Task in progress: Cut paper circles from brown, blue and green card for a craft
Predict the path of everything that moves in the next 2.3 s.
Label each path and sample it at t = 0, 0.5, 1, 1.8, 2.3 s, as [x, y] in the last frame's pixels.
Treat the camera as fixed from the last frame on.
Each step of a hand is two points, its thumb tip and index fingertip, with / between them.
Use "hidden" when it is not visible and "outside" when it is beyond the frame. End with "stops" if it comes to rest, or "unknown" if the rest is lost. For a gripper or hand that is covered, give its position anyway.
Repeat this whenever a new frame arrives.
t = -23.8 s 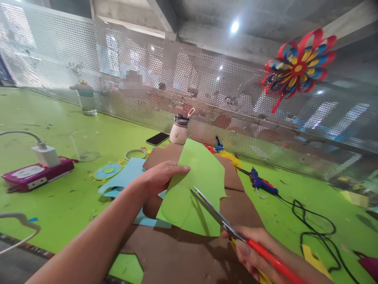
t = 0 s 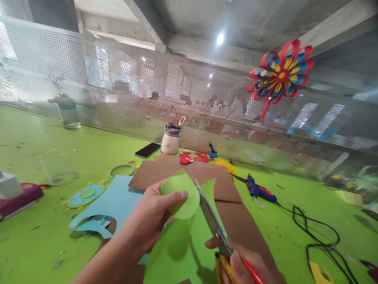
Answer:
scissors with red and yellow handles: hidden hidden [231, 232] [244, 224] [249, 220]
large green card sheet: [183, 246] [183, 246] [203, 225] stops
green card circle cutout: [182, 196] [182, 196] [182, 197] [218, 250] [218, 237]
left hand: [192, 196]/[190, 192] [192, 195]/[192, 193] [193, 195]/[194, 189] [224, 260]/[230, 213] [222, 226]/[226, 224]

